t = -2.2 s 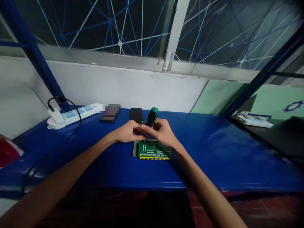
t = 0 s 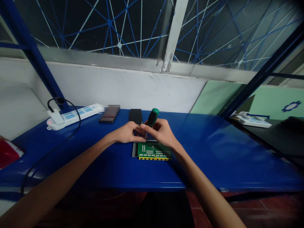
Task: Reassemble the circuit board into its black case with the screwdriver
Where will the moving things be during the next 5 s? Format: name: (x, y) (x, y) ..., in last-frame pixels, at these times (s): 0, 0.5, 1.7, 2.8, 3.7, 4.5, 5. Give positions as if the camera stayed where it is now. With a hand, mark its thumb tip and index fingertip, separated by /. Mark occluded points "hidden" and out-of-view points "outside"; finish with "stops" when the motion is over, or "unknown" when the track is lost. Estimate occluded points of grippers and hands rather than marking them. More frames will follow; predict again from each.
green and black screwdriver: (151, 122) (153, 121) (166, 128) (168, 128) hidden hidden hidden
green circuit board with yellow ports: (154, 151) (154, 151) (155, 151) (156, 152) (145, 123) (149, 117) (151, 114)
left hand: (146, 142)/(145, 141) (143, 141)/(144, 140) (143, 154)/(150, 135) (152, 161)/(156, 145) (140, 128)/(143, 113) (137, 122)/(139, 108) (139, 121)/(139, 105)
right hand: (142, 127)/(143, 130) (144, 122)/(148, 127) (163, 129)/(170, 132) (162, 124)/(171, 132) (152, 131)/(158, 118) (154, 126)/(161, 114) (156, 124)/(163, 111)

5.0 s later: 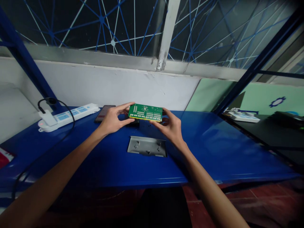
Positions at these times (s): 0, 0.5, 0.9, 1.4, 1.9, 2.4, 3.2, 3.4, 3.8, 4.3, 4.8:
green circuit board with yellow ports: (146, 113) (145, 114) (143, 116) (143, 116) (141, 117) (143, 117) (145, 117) (147, 133) (150, 147) stops
left hand: (134, 120)/(135, 104) (136, 116)/(131, 121) (131, 110)/(125, 123) (132, 109)/(128, 120) (131, 110)/(132, 120) (132, 111)/(136, 115) (133, 114)/(137, 114) (134, 134)/(142, 121) (137, 156)/(145, 140) (137, 157)/(145, 141) (138, 160)/(147, 140)
right hand: (151, 122)/(158, 109) (162, 113)/(160, 124) (160, 114)/(162, 125) (158, 114)/(161, 125) (158, 114)/(163, 126) (153, 119)/(157, 124) (157, 116)/(157, 126) (158, 138)/(157, 128) (161, 157)/(160, 143) stops

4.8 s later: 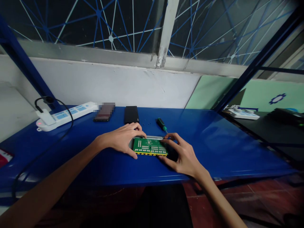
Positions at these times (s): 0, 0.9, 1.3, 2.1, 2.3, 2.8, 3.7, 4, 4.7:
green and black screwdriver: (164, 128) (164, 126) (169, 122) (168, 121) (169, 121) (171, 117) (171, 113) (161, 114) (150, 119)
left hand: (138, 159)/(147, 138) (155, 156)/(159, 142) (153, 155)/(158, 141) (149, 152)/(155, 140) (151, 154)/(156, 140) (135, 113)/(137, 115) (129, 126)/(134, 126) (130, 128)/(135, 127) (129, 129)/(136, 128)
right hand: (161, 157)/(161, 142) (157, 124)/(161, 120) (163, 116)/(165, 115) (164, 115)/(166, 113) (165, 114)/(167, 113) (169, 110)/(170, 108) (175, 107)/(177, 107) (166, 109)/(171, 109) (153, 117)/(159, 115)

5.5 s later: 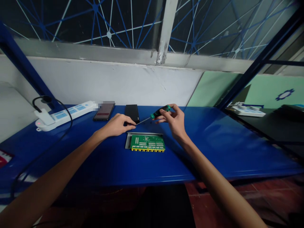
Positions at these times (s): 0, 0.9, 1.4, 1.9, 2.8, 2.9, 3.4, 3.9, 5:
green and black screwdriver: (155, 115) (156, 114) (157, 114) (158, 114) (160, 112) (160, 112) (159, 110) (161, 111) (178, 110)
left hand: (135, 127)/(137, 126) (135, 126)/(136, 127) (135, 126)/(136, 127) (136, 126)/(138, 127) (137, 123)/(139, 124) (138, 123)/(139, 124) (138, 122)/(139, 123) (140, 125)/(140, 125) (153, 153)/(155, 138)
right hand: (160, 109)/(166, 110) (161, 109)/(166, 110) (162, 109)/(168, 109) (163, 109)/(168, 109) (166, 106)/(171, 108) (166, 106)/(170, 108) (167, 105)/(171, 106) (168, 104)/(171, 106) (184, 99)/(184, 102)

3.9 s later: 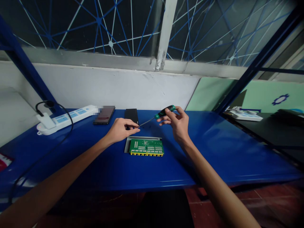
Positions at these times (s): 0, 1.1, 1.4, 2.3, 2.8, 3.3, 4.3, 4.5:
green and black screwdriver: (159, 115) (176, 115) (174, 116) (168, 119) (167, 121) (166, 121) (163, 120) (164, 119)
left hand: (140, 130)/(139, 129) (152, 158)/(154, 142) stops
right hand: (166, 109)/(169, 111) (182, 104)/(182, 107) (178, 105)/(179, 107) (169, 111)/(171, 109) (167, 115)/(171, 111) (168, 117)/(170, 103) (162, 118)/(165, 103) (162, 118)/(167, 103)

